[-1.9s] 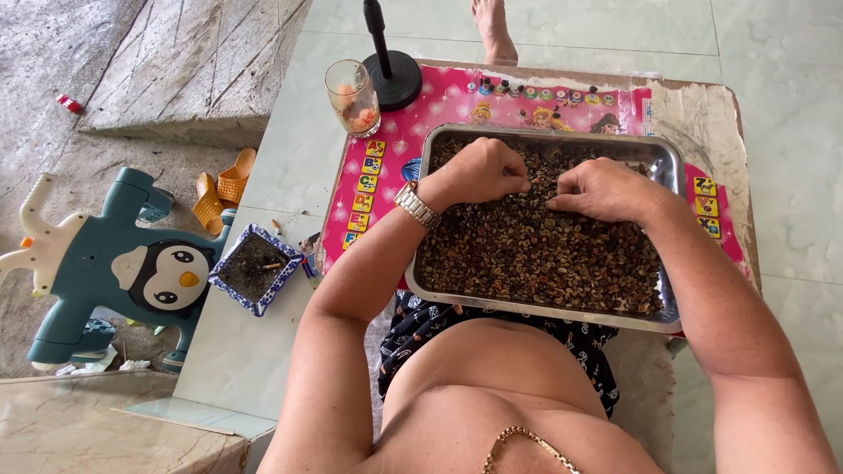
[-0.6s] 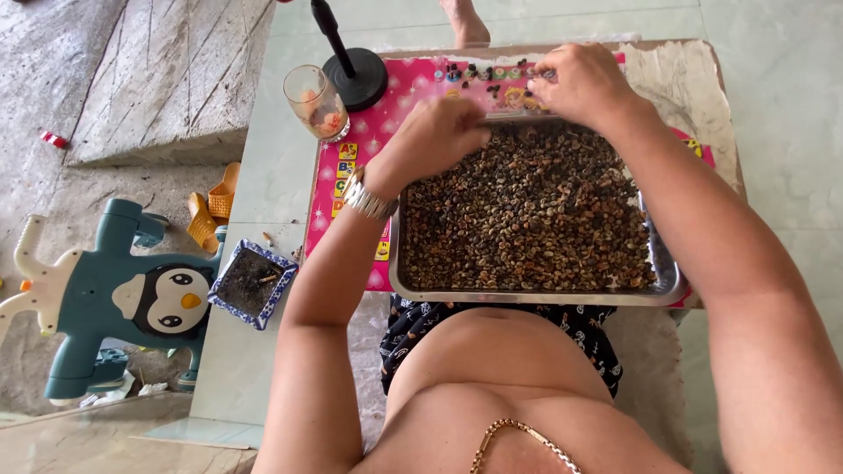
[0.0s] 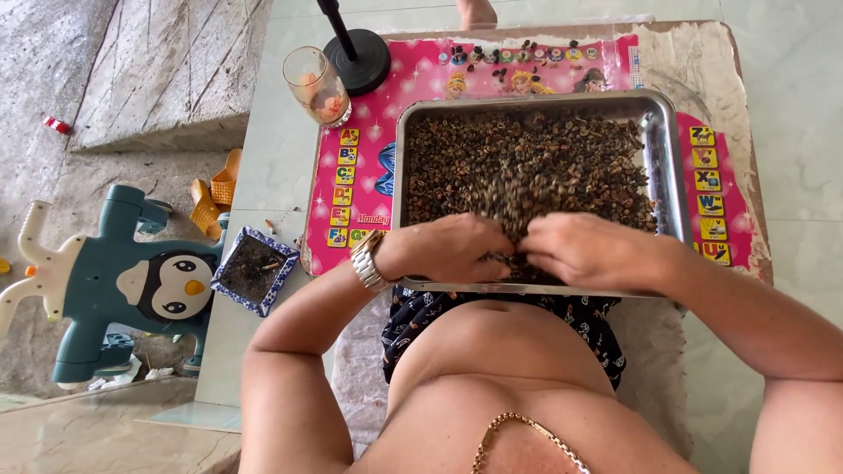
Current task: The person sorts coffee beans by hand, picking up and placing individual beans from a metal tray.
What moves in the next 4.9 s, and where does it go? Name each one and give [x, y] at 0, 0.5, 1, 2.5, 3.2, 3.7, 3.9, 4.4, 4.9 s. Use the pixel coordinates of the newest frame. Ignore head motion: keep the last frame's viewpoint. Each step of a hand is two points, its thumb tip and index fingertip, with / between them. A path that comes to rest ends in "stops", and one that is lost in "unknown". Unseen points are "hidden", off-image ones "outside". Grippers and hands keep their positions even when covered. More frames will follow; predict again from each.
left hand: [507, 267]/[505, 261] [450, 277]/[445, 280] [549, 273]/[546, 240] [482, 135]/[478, 136] [481, 162]/[483, 151] [469, 122]/[472, 130] [470, 118]/[473, 130] [481, 141]/[475, 132] [499, 121]/[492, 121]
right hand: [533, 257]/[523, 254] [626, 274]/[619, 281] [541, 207]/[534, 212] [542, 141]/[545, 149] [529, 139]/[529, 131] [526, 148]/[523, 145] [527, 152]/[525, 149] [528, 141]/[526, 138] [560, 138]/[554, 145]

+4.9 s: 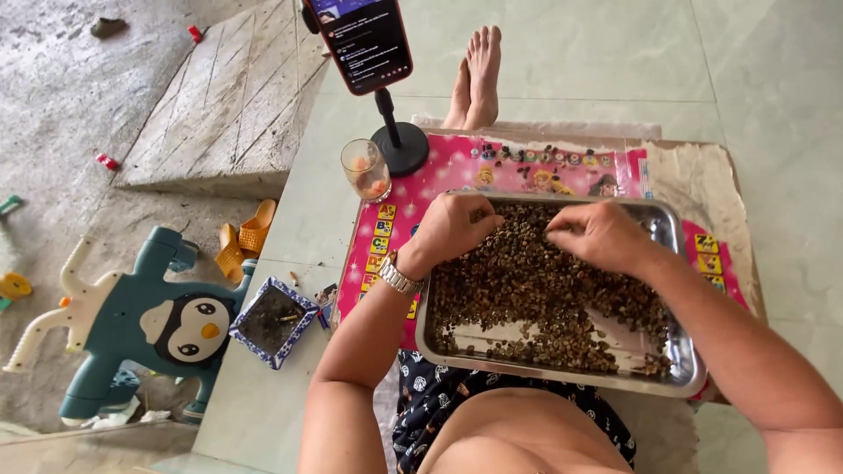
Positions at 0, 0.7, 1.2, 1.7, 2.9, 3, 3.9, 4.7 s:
left hand: [498, 222]/[492, 221] [516, 152]/[515, 163] [498, 229]/[502, 218] [509, 213]/[517, 207] [507, 250]/[506, 237] [505, 251]/[503, 243] [511, 247]/[498, 244] [492, 229]/[486, 235]
right hand: [555, 237]/[549, 243] [567, 164]/[563, 163] [538, 233]/[537, 220] [541, 235]/[541, 224] [550, 223]/[547, 229] [535, 239]/[543, 229] [548, 219]/[581, 249] [576, 206]/[558, 201]

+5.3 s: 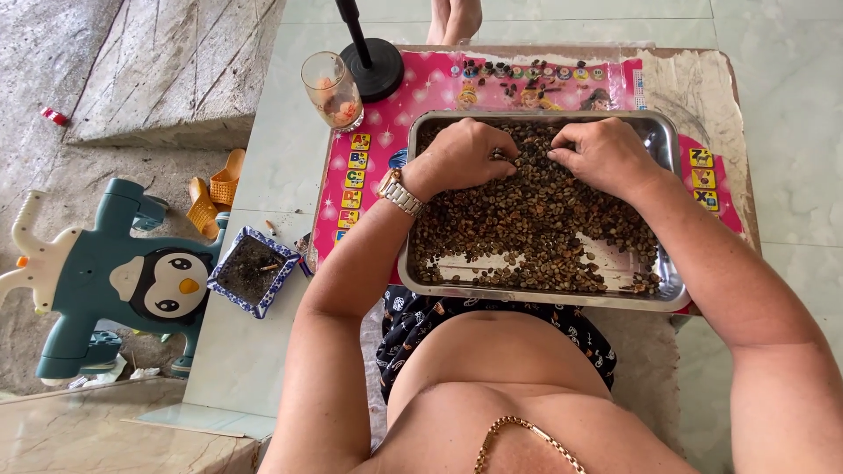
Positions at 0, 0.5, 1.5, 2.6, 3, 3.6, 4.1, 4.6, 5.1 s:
left hand: [511, 172]/[514, 160] [509, 169]/[503, 161] [496, 176]/[491, 167] [498, 195]/[482, 198] [481, 186]/[467, 174] [526, 169]/[524, 170] [498, 201]/[500, 191] [524, 144]/[504, 154] [540, 67]/[524, 58]
right hand: [555, 154]/[556, 150] [564, 147]/[562, 146] [554, 176]/[566, 169] [546, 184]/[557, 182] [571, 190]/[579, 181] [552, 185]/[552, 181] [549, 168]/[567, 179] [549, 175]/[564, 183] [561, 163]/[558, 163]

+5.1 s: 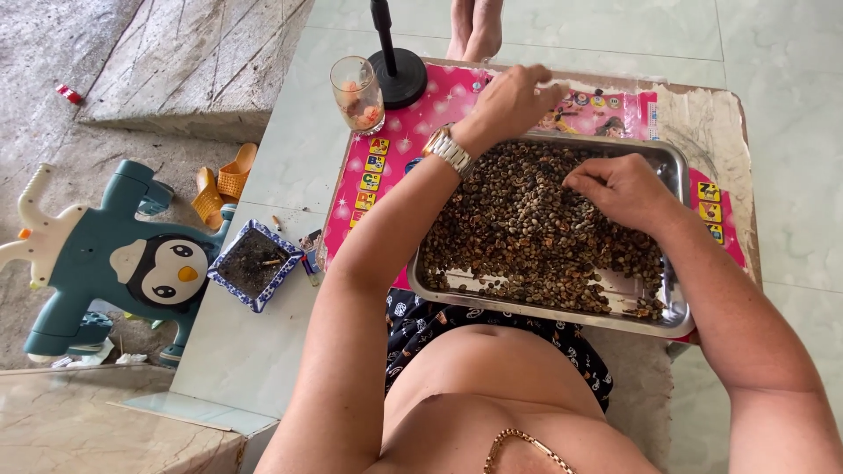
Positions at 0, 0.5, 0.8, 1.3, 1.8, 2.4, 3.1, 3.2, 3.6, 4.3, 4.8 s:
left hand: [562, 88]/[546, 78] [530, 127]/[506, 147] [506, 211]/[509, 180] [524, 200]/[531, 191] [516, 169]/[528, 177] [516, 161]/[532, 163] [514, 193]/[513, 179] [516, 194]/[514, 181] [517, 208]/[515, 190] [514, 187]/[505, 184] [511, 182]/[513, 181]
right hand: [573, 183]/[570, 183] [587, 94]/[585, 95] [542, 195]/[552, 166] [541, 207]/[538, 200] [551, 195]/[550, 180] [555, 196]/[554, 185] [541, 208]/[547, 194] [543, 206]/[547, 191] [540, 211]/[547, 192] [540, 216]/[550, 194] [530, 220]/[539, 196]

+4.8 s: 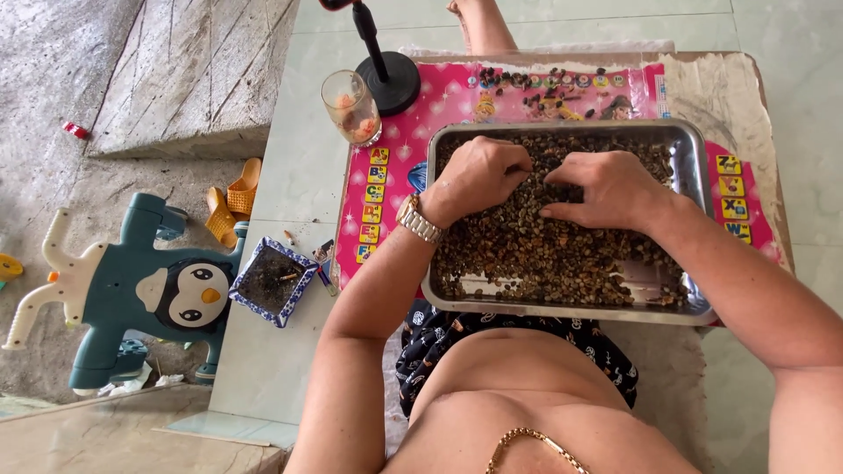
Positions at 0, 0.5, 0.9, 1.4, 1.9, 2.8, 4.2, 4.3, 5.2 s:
left hand: [520, 172]/[522, 171] [521, 215]/[517, 195] [518, 188]/[512, 185] [513, 174]/[507, 170] [528, 191]/[528, 186] [531, 165]/[521, 177] [526, 183]/[523, 186] [524, 179]/[522, 180] [512, 156]/[516, 163]
right hand: [544, 208]/[552, 182] [533, 195]/[535, 188] [537, 202]/[536, 193] [526, 195]/[536, 175] [538, 195]/[537, 192] [560, 157]/[558, 174] [540, 205]/[547, 201] stops

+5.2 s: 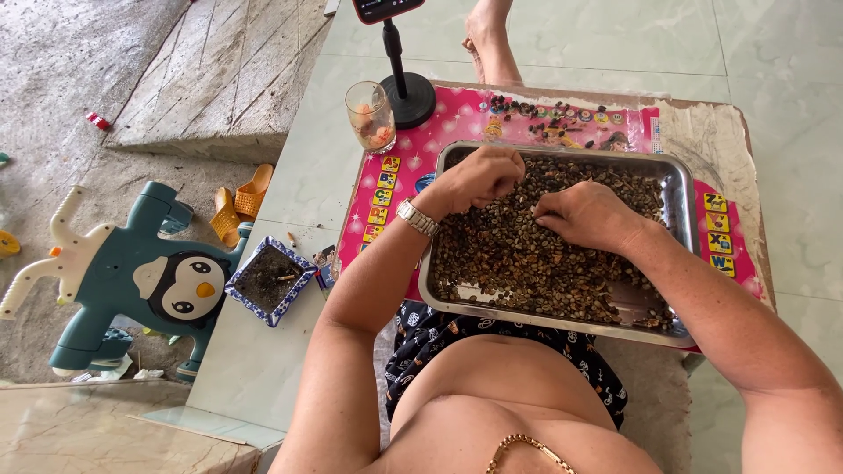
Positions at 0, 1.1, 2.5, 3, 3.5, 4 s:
left hand: [517, 169]/[520, 176] [519, 165]/[520, 178] [512, 152]/[518, 164] [517, 226]/[522, 215] [531, 186]/[519, 196] [533, 191]/[509, 204]
right hand: [543, 220]/[546, 216] [539, 219]/[535, 213] [546, 202]/[549, 215] [538, 222]/[538, 209] [537, 224]/[538, 224] [580, 175]/[578, 186]

